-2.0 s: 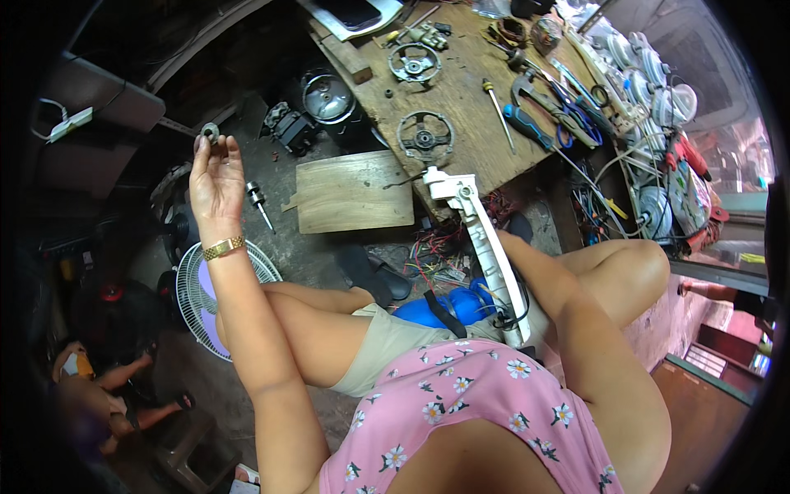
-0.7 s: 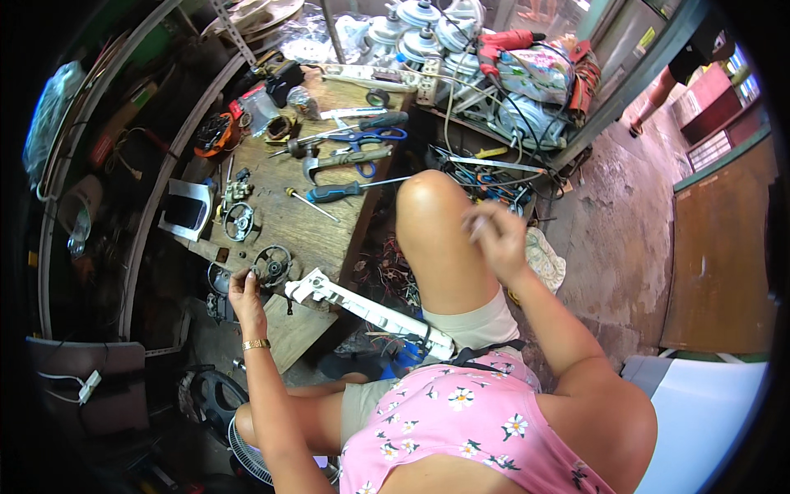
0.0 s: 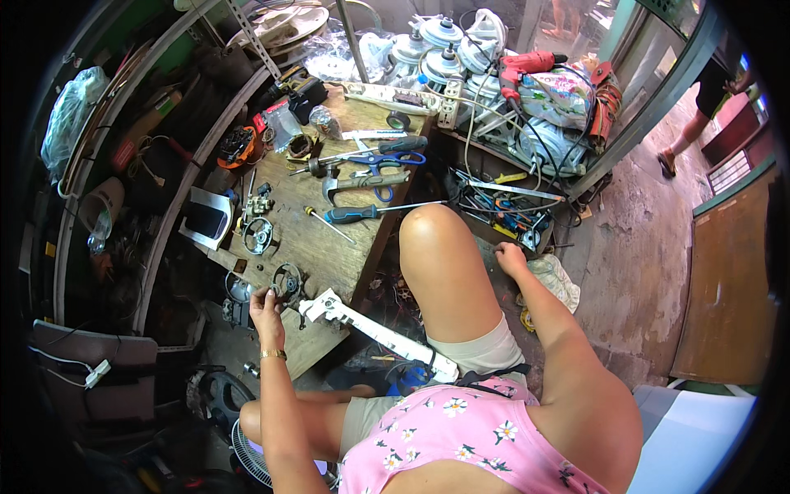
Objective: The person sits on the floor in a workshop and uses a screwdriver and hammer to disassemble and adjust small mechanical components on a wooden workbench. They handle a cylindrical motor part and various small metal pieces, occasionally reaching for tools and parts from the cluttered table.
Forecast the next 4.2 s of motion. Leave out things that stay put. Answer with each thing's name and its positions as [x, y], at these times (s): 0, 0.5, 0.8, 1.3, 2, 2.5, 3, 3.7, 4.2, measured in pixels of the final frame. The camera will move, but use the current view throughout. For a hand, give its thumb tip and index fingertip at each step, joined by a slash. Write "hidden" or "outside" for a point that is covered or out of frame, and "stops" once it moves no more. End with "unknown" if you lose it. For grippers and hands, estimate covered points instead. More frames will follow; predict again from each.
small round metal retainer ring: [272, 288] [277, 288] [276, 295] [279, 292] [258, 267] [226, 283] [227, 277] stops
orange and black pliers: hidden hidden hidden hidden [517, 79] [261, 231] [277, 254] [281, 271] [282, 268]
left hand: [270, 290]/[267, 289] [273, 291]/[271, 290] [274, 295]/[272, 294] [279, 292]/[276, 290] [255, 274]/[254, 267] [219, 286]/[218, 278] [222, 285]/[217, 281] [226, 285]/[224, 281] [226, 282]/[233, 282]
right hand: [497, 254]/[496, 251] [516, 227]/[520, 218] [513, 217]/[518, 203] [512, 212]/[522, 209] [551, 122]/[525, 87] [294, 250]/[275, 236] [299, 281]/[285, 266] [309, 282]/[295, 272] [310, 276]/[295, 270]

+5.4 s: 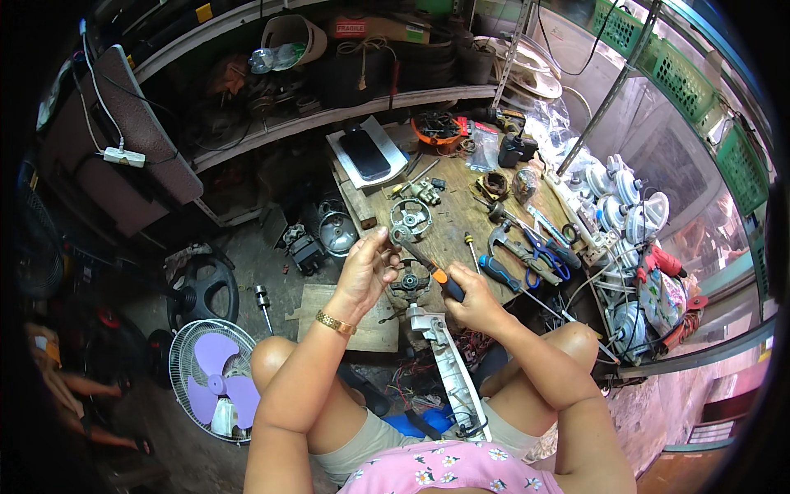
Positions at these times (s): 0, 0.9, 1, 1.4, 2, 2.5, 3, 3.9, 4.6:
small round metal retainer ring: [399, 235] [398, 243] [398, 243] [397, 237] [394, 237] [387, 236] [411, 256] [428, 258] [446, 283]
orange and black pliers: [436, 272] [434, 280] [433, 280] [430, 273] [428, 273] [541, 239] [546, 252] stops
left hand: [385, 230]/[389, 236] [386, 240]/[393, 244] [383, 241]/[389, 245] [385, 238]/[390, 240] [383, 240]/[388, 241] [378, 240]/[380, 243] [404, 259]/[405, 265] [405, 276]/[388, 263] [406, 273]/[388, 261]
right hand: [448, 295]/[446, 280] [452, 301]/[445, 288] [450, 302]/[444, 288] [448, 298]/[440, 281] [448, 302]/[441, 276] [537, 256]/[548, 245] [424, 271]/[418, 246] [436, 260]/[431, 251] [450, 292]/[448, 279]

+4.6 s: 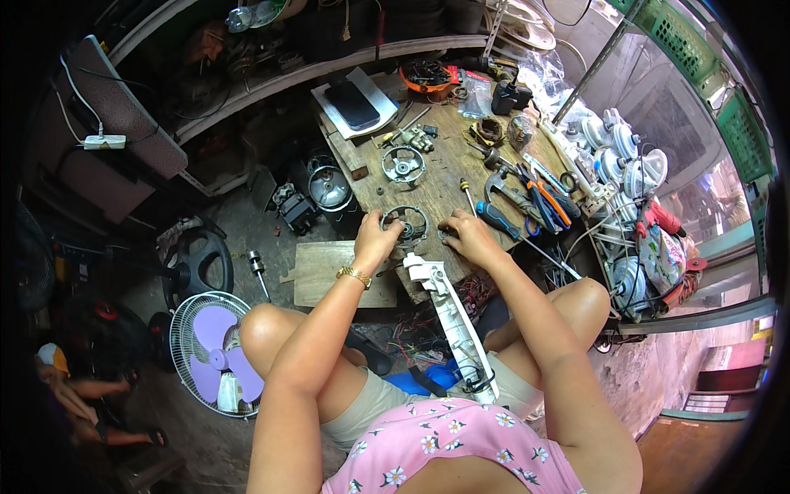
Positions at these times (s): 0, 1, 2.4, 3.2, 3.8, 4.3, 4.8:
small round metal retainer ring: [443, 232] [440, 224] [464, 252] [403, 224] [408, 225] hidden hidden
right hand: [447, 242]/[444, 229] [447, 226]/[445, 213] [465, 261]/[463, 243] [414, 236]/[409, 226] [418, 231]/[409, 225] [409, 225]/[413, 223] [400, 221]/[399, 212]

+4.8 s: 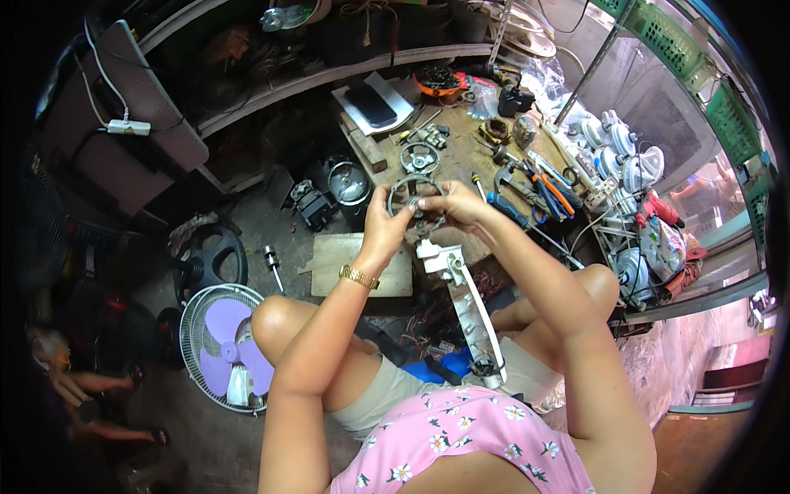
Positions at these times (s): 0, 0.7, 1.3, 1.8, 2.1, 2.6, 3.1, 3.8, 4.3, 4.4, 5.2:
white plastic fan neck: [467, 309] [341, 218] [302, 288] [298, 286] [289, 280] [288, 283] [295, 295] stops
round dark metal motor end cover: [416, 203] [377, 92] [376, 257] [368, 256] [372, 261] stops
left hand: [411, 205]/[401, 188] [357, 224]/[340, 177] [319, 293]/[314, 268] [322, 285]/[318, 261] [359, 260]/[357, 242] [346, 259]/[346, 252] [363, 265]/[359, 245] stops
right hand: [418, 203]/[416, 196] [380, 91]/[383, 87] [375, 255]/[375, 258] [369, 257]/[374, 265] [373, 262]/[378, 271] [372, 263]/[379, 276] [370, 265]/[380, 276] [379, 264]/[381, 274] [378, 268]/[386, 249] [379, 269]/[384, 251] [387, 258]/[387, 252]

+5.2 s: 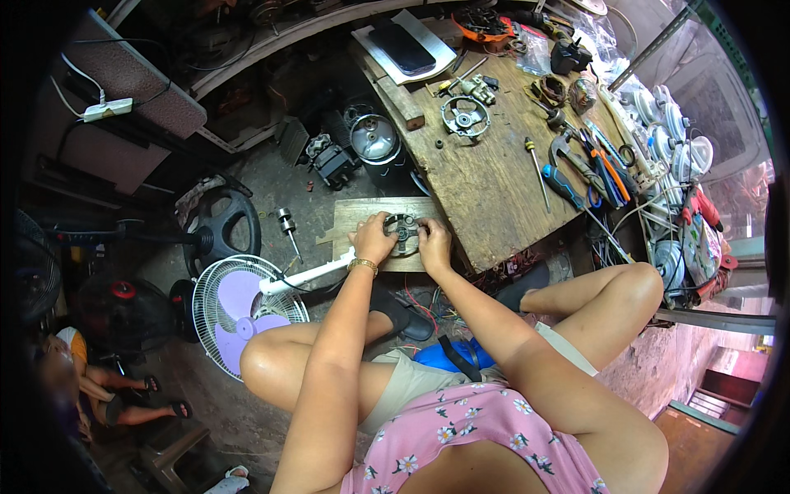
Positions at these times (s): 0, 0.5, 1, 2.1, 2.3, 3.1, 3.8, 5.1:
left hand: [396, 236]/[388, 218] [385, 228]/[384, 222] [394, 242]/[394, 234] [392, 232]/[385, 225] [394, 236]/[386, 226] [389, 239]/[385, 224] [390, 239]/[381, 216] [385, 234]/[377, 216]
right hand: [419, 230]/[419, 222] [419, 224]/[412, 215] [419, 214]/[422, 213] [406, 231]/[405, 216] [410, 236]/[411, 220] [404, 244]/[400, 228] [403, 240]/[399, 229] [472, 246]/[483, 207]

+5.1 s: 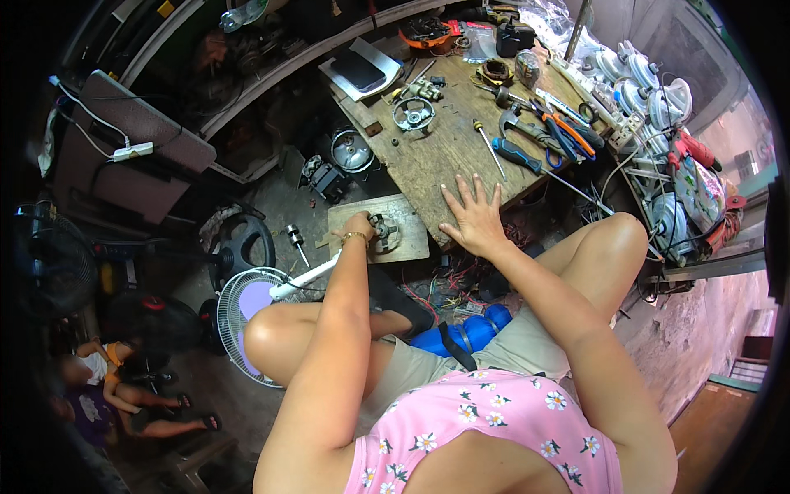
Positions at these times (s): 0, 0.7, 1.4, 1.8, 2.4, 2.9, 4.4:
white plastic fan neck: [311, 274] [311, 274] [300, 280] [285, 285] [297, 282] stops
claw hammer: [527, 128] [527, 128] [527, 128] [527, 128] [527, 128] [529, 130] [464, 106]
small yellow-capped screwdriver: [489, 147] [489, 147] [489, 147] [489, 147] [489, 147] [489, 147] [355, 211]
left hand: [377, 234]/[369, 219] [377, 234]/[372, 224] [375, 238]/[374, 231] [375, 237]/[370, 227] [386, 234]/[376, 222] [371, 211]/[354, 210] [363, 212]/[364, 209]
right hand: [442, 226]/[445, 188] [444, 227]/[446, 188] [448, 233]/[448, 194] [478, 193]/[477, 166] [488, 183]/[488, 170] [484, 160]/[491, 144] [453, 107]/[451, 107]

